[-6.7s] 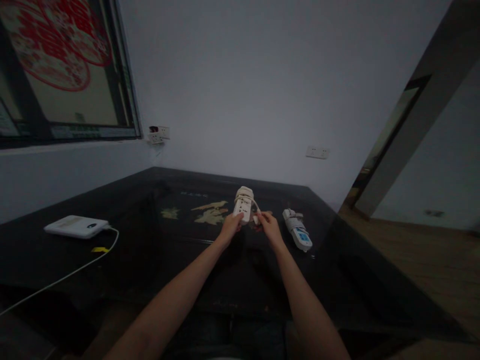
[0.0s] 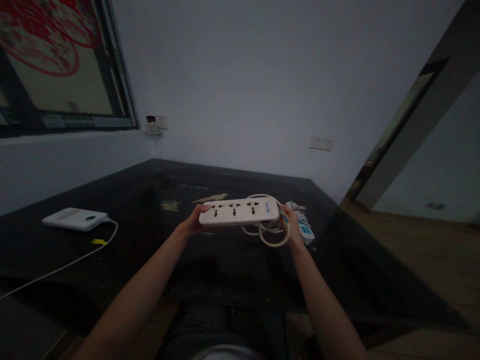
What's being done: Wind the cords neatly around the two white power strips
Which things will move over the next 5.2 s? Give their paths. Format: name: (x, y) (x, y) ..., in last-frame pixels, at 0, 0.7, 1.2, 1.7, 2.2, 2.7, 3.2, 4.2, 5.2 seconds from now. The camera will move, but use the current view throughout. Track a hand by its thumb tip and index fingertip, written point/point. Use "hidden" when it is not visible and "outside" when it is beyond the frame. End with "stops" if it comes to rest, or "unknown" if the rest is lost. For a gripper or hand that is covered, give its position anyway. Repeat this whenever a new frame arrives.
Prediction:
white power strip with cream cord: (239, 211) (225, 184) (221, 180) (210, 181) (210, 178) (148, 99) outside (173, 111) (243, 228)
left hand: (209, 207)/(224, 208) (203, 195)/(219, 194) (213, 203)/(224, 198) (222, 210)/(226, 198) (215, 196)/(219, 192) (145, 110)/(160, 111) (12, 2)/(45, 9) (182, 129)/(180, 126) (211, 251)/(229, 230)
right hand: (279, 206)/(274, 206) (260, 215)/(255, 211) (243, 229)/(243, 226) (249, 224)/(246, 221) (276, 216)/(274, 211) (250, 208)/(250, 209) (243, 210)/(245, 212) (239, 115)/(244, 120) (258, 147)/(258, 154)

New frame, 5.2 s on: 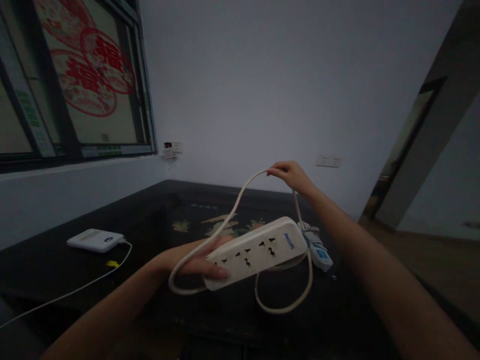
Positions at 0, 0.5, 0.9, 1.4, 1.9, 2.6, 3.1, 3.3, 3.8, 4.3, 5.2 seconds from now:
white power strip with cream cord: (256, 253) (233, 222) (196, 195) (193, 201) (243, 257) (206, 205) (220, 215) (219, 212) (210, 210) (234, 225) (232, 229)
left hand: (225, 278)/(241, 255) (215, 248)/(221, 224) (193, 219)/(181, 199) (188, 216)/(183, 206) (218, 273)/(230, 250) (203, 224)/(197, 209) (212, 232)/(209, 218) (210, 230)/(207, 215) (202, 229)/(198, 214) (223, 247)/(223, 227) (223, 254)/(221, 233)
right hand: (267, 172)/(267, 177) (276, 191)/(275, 197) (277, 201)/(280, 207) (278, 204)/(284, 212) (252, 190)/(259, 193) (258, 259)/(255, 259) (251, 268)/(241, 265) (252, 270)/(241, 267) (285, 269)/(280, 261) (253, 238)/(256, 233) (261, 240)/(258, 239)

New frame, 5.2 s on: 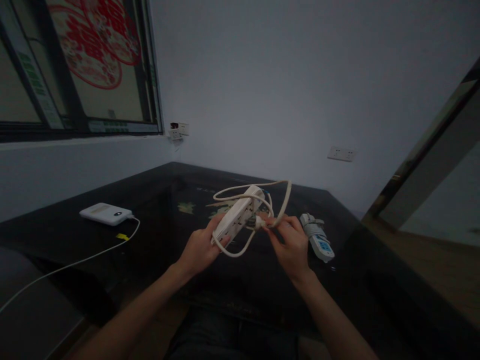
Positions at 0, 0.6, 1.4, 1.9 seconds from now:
white power strip with cream cord: (239, 214) (247, 218) stops
left hand: (228, 237)/(226, 217) (234, 244)/(232, 222) stops
right hand: (267, 227)/(264, 226) (264, 223)/(262, 222) (268, 226)/(281, 217) (270, 231)/(268, 225)

